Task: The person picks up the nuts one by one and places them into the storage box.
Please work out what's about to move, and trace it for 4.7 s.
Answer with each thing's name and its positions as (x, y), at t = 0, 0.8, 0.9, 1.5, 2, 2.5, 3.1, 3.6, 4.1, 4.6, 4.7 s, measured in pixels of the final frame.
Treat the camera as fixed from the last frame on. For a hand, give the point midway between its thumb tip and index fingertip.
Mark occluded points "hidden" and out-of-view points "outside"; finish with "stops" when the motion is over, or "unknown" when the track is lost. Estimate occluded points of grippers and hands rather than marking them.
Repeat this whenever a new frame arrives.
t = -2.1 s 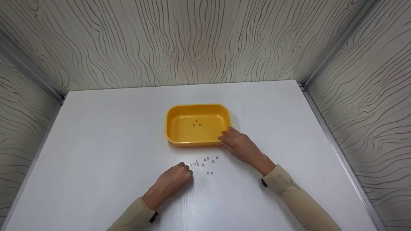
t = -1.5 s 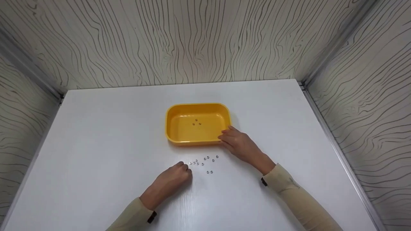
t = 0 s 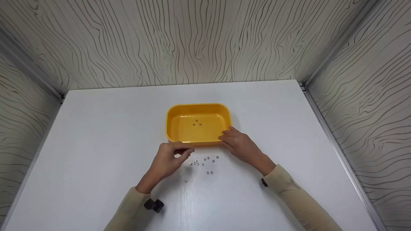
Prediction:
small silver nut: (193, 151) (191, 119) (190, 117) (195, 119) hidden hidden (188, 122) stops
left hand: (198, 157) (196, 122) (194, 120) (199, 121) (192, 125) (200, 120) (199, 161) (194, 187) (193, 188) (191, 188) (189, 188)

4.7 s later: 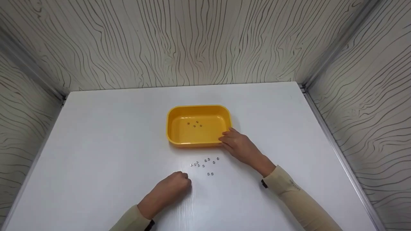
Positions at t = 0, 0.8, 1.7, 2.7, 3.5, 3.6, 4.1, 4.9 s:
small silver nut: hidden hidden hidden (193, 154) (188, 117) (189, 116) (192, 116) hidden
left hand: (189, 190) (189, 190) (194, 189) (198, 159) (192, 120) (192, 119) (196, 119) (194, 125)

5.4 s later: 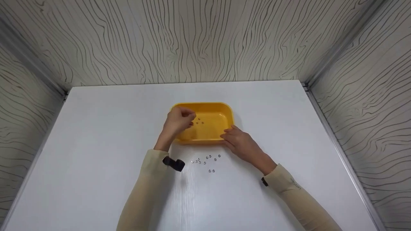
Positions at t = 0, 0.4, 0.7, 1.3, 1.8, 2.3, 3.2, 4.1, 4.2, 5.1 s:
small silver nut: (193, 162) (193, 162) (193, 162) hidden hidden hidden hidden (199, 159) (200, 157) (204, 122)
left hand: (200, 121) (202, 149) (200, 163) (194, 167) (194, 167) (193, 168) (193, 168) (204, 166) (205, 165) (209, 126)

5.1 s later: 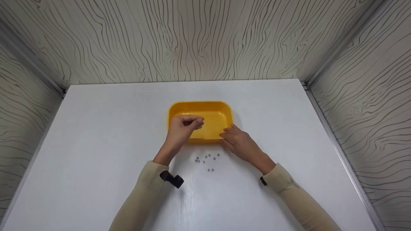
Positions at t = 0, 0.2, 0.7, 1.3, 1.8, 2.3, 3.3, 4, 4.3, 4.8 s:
small silver nut: (203, 121) (200, 115) (196, 112) (199, 113) stops
left hand: (208, 125) (205, 118) (200, 114) (198, 117) (200, 121) (206, 144) (200, 165) stops

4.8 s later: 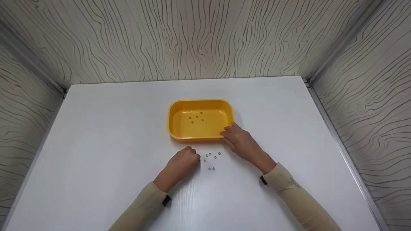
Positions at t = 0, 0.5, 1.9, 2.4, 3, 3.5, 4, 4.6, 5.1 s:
small silver nut: hidden hidden (204, 155) (206, 142) (202, 121) (197, 112) (197, 114) (203, 117) (203, 117)
left hand: (200, 164) (198, 163) (209, 163) (211, 147) (207, 125) (202, 115) (201, 117) (201, 118) (205, 118)

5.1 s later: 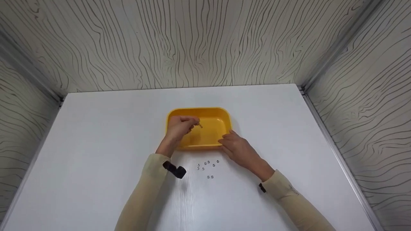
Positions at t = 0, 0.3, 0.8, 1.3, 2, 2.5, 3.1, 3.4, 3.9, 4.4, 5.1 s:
small silver nut: (198, 169) (198, 169) (198, 169) hidden hidden hidden hidden hidden hidden (200, 168) (201, 152)
left hand: (203, 126) (207, 132) (214, 160) (205, 170) (205, 173) (201, 173) (199, 173) (200, 173) (199, 174) (204, 173) (207, 159)

